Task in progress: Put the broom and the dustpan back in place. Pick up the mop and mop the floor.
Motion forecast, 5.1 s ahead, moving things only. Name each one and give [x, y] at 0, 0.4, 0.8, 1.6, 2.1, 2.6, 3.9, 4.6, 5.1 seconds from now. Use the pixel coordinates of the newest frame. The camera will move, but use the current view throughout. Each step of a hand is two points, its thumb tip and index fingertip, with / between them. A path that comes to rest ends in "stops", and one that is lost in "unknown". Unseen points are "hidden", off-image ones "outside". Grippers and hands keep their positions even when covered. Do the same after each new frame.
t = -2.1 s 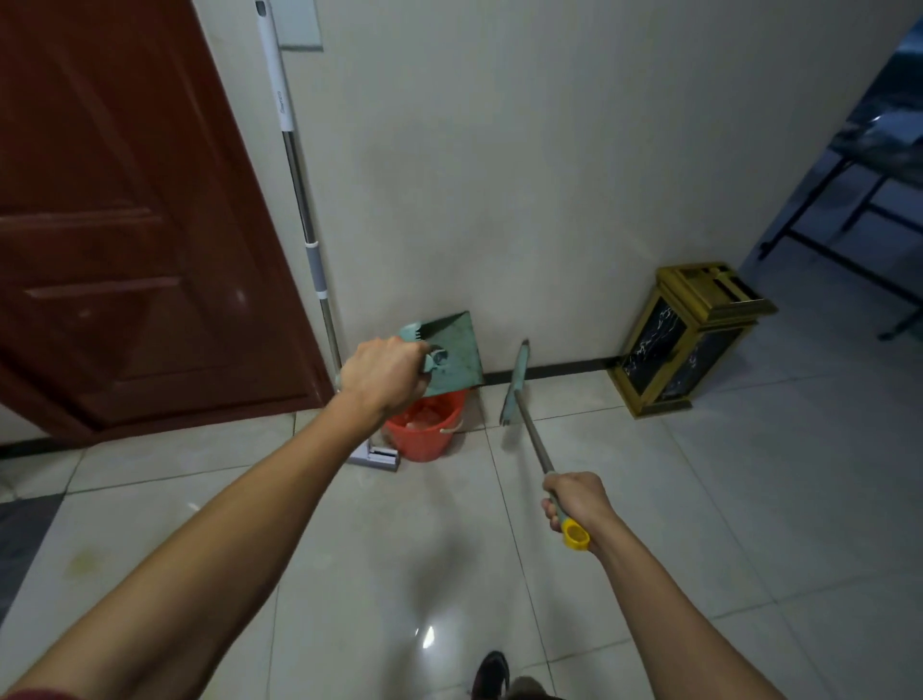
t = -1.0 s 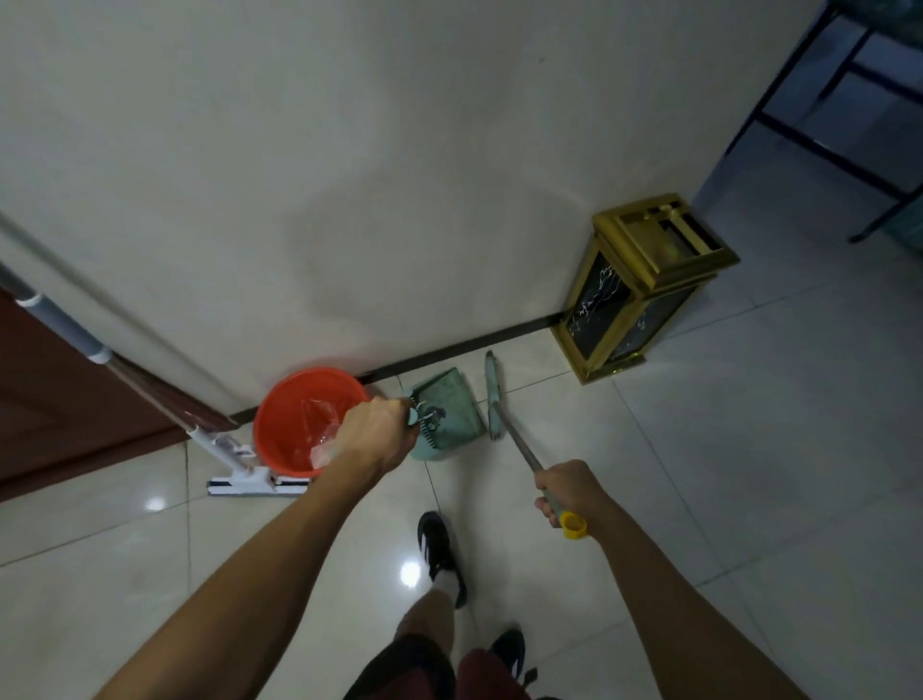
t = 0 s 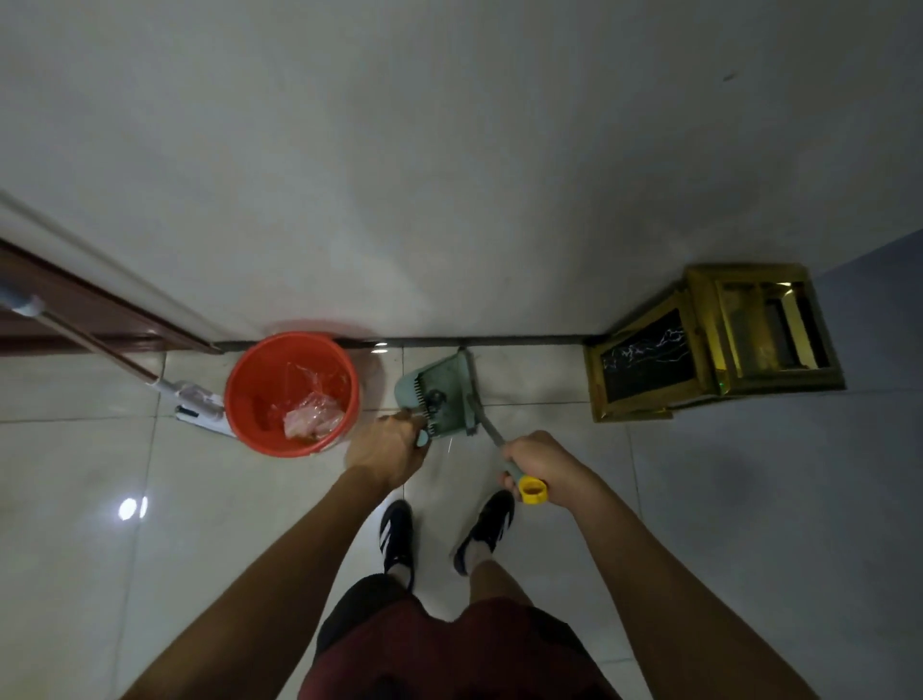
green long-handled dustpan: [437, 395] [443, 395] [444, 396] [443, 396] [442, 395] [458, 392] [427, 406] stops
green broom with yellow-tipped handle: [493, 434] [491, 440] [473, 459] [464, 466] [462, 459] [445, 402] [434, 354] stops
left hand: [427, 434]/[423, 422] [456, 480]/[449, 456] [463, 506]/[461, 464] [451, 522]/[480, 485] [466, 508]/[476, 477] [435, 412]/[440, 392] [372, 456]/[363, 420] outside/[23, 691] outside
right hand: [509, 456]/[505, 462] [494, 468]/[493, 476] [469, 503]/[467, 512] [472, 529]/[467, 526] [489, 493]/[480, 502] [521, 431]/[518, 409] [461, 430]/[458, 410] [165, 638]/[180, 594] [78, 510]/[96, 508]

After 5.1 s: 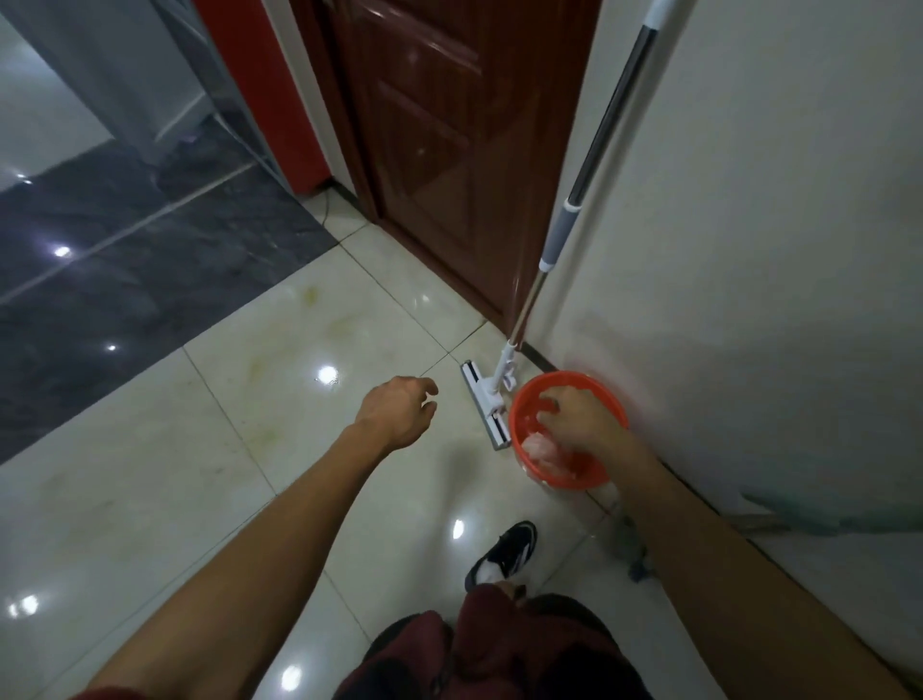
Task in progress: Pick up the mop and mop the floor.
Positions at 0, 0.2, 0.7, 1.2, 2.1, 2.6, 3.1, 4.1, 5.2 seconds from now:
white sponge mop with metal pole: [558, 238] [558, 238] [558, 238] [564, 234] [490, 310] [408, 400] [384, 522] [402, 653] [354, 648]
left hand: [432, 399]/[432, 388] [449, 351]/[449, 343] [500, 266]/[501, 264] [560, 221]/[572, 207] [480, 321]/[498, 305] [402, 415]/[415, 406] [365, 541]/[381, 523] [394, 660]/[402, 637] [357, 645]/[353, 634]
right hand: [542, 415]/[540, 419] [553, 369]/[551, 367] [576, 248]/[580, 244] [584, 166]/[589, 169] [484, 286]/[486, 276] [383, 415]/[381, 413] [355, 578]/[363, 551] outside outside

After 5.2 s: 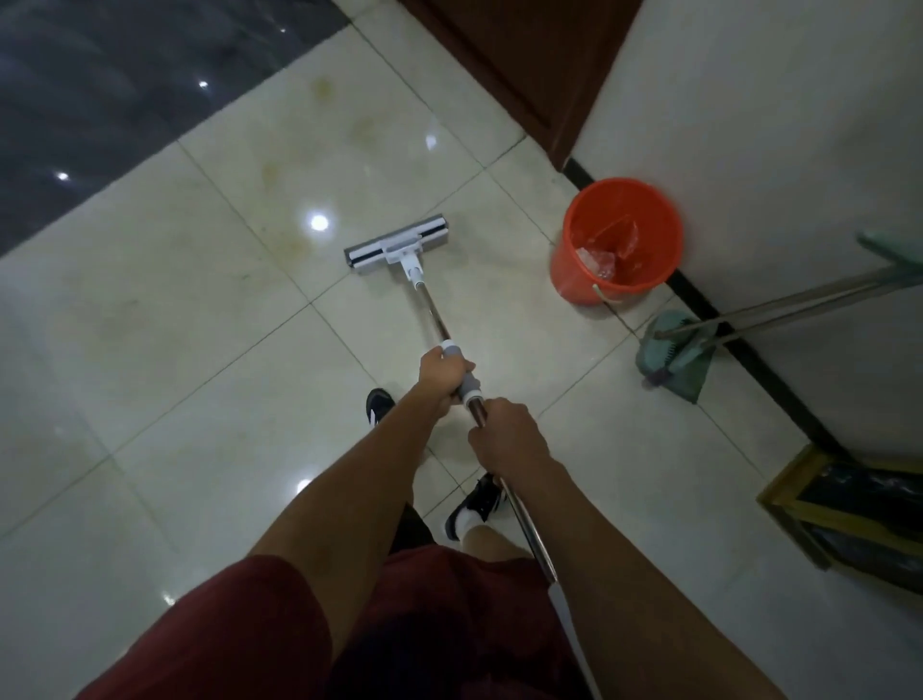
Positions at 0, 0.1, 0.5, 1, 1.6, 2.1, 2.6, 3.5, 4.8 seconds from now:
white sponge mop with metal pole: [460, 371] [430, 368] [280, 347] [157, 318] [96, 249] [17, 236] outside outside outside
left hand: [467, 365]/[460, 358] [438, 363]/[431, 357] [300, 342]/[294, 343] [179, 311]/[174, 312] [115, 251]/[97, 248] [31, 234]/[35, 249] outside outside outside
right hand: [483, 430]/[483, 429] [453, 425]/[454, 423] [307, 389]/[303, 385] [177, 341]/[181, 339] [125, 251]/[126, 255] [22, 232]/[33, 238] outside outside outside

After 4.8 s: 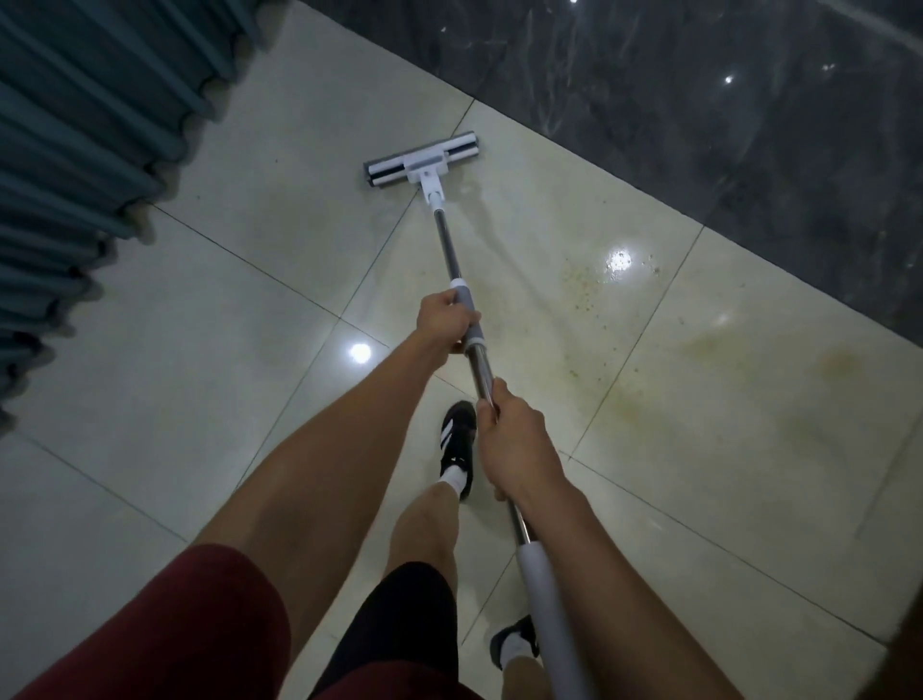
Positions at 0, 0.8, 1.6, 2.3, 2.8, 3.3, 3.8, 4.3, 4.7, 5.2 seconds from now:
white sponge mop with metal pole: [466, 313] [471, 328] [533, 570] [512, 694] outside outside outside [646, 645] [683, 491] [699, 315]
left hand: [481, 317]/[472, 301] [482, 328]/[475, 324] [540, 544]/[533, 539] [523, 657]/[515, 645] outside outside outside [645, 640]/[631, 600] [681, 497]/[660, 461] [690, 337]/[685, 319]
right hand: [485, 397]/[489, 379] [490, 418]/[490, 382] outside/[568, 644] outside outside outside outside outside [700, 604]/[692, 563] [714, 395]/[711, 369]

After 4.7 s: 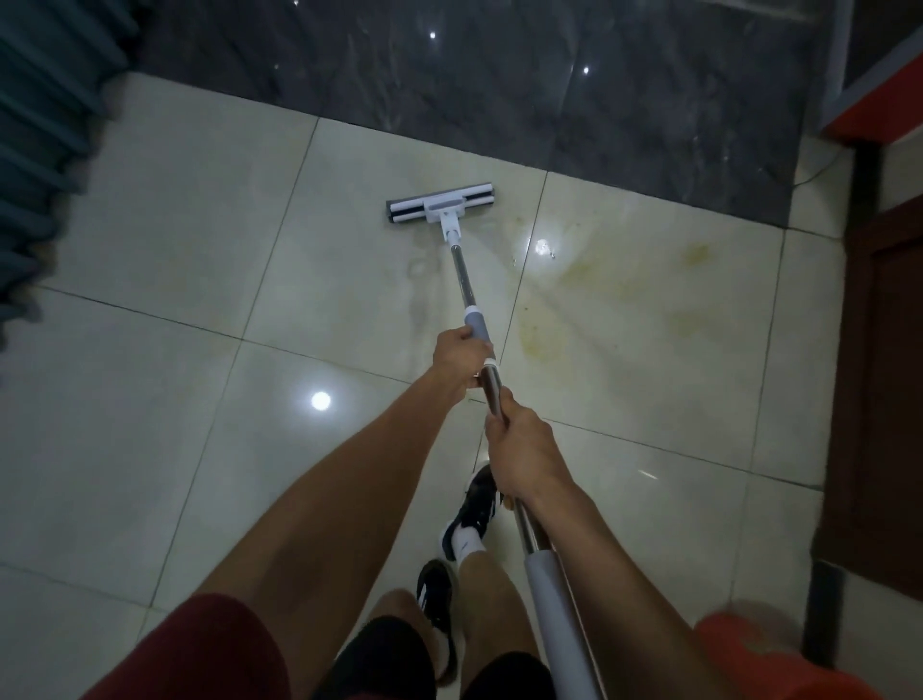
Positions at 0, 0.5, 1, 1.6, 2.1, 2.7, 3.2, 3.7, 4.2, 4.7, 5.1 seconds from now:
white sponge mop with metal pole: [480, 338] [451, 191] [391, 111] [410, 300] [413, 470] [371, 673] outside outside outside [487, 564] [548, 399]
left hand: [491, 349]/[478, 332] [462, 216]/[460, 207] [403, 142]/[398, 120] [425, 316]/[424, 312] [430, 483]/[428, 469] [392, 669]/[392, 656] outside outside outside [485, 566]/[488, 541] [544, 415]/[542, 400]
right hand: [493, 412]/[494, 389] [459, 239]/[466, 227] [388, 162]/[401, 147] [418, 374]/[427, 342] [422, 584]/[433, 533] outside outside outside outside [459, 689]/[479, 639] [535, 480]/[542, 454]

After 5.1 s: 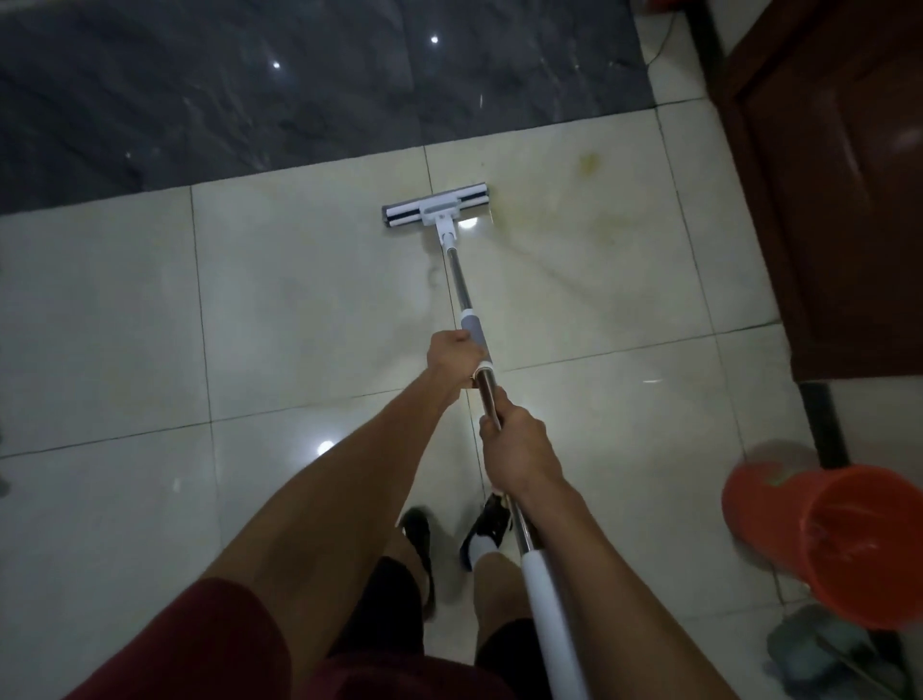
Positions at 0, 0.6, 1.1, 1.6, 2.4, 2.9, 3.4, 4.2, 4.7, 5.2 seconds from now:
white sponge mop with metal pole: [477, 341] [400, 142] [398, 190] [422, 403] [458, 584] [516, 406] [575, 205] [534, 273] [503, 494] [462, 647]
left hand: [484, 357]/[480, 346] [412, 169]/[412, 159] [411, 212]/[410, 207] [434, 418]/[433, 410] [461, 581]/[461, 577] [513, 415]/[522, 408] [574, 226]/[572, 223] [529, 292]/[528, 284] [505, 504]/[502, 494] [466, 640]/[473, 632]
right hand: [487, 413]/[488, 389] [398, 186]/[407, 182] [391, 244]/[402, 232] [394, 489]/[409, 467] outside/[437, 658] [489, 484]/[505, 456] [558, 251]/[566, 243] [513, 344]/[537, 304] [485, 608]/[509, 551] outside

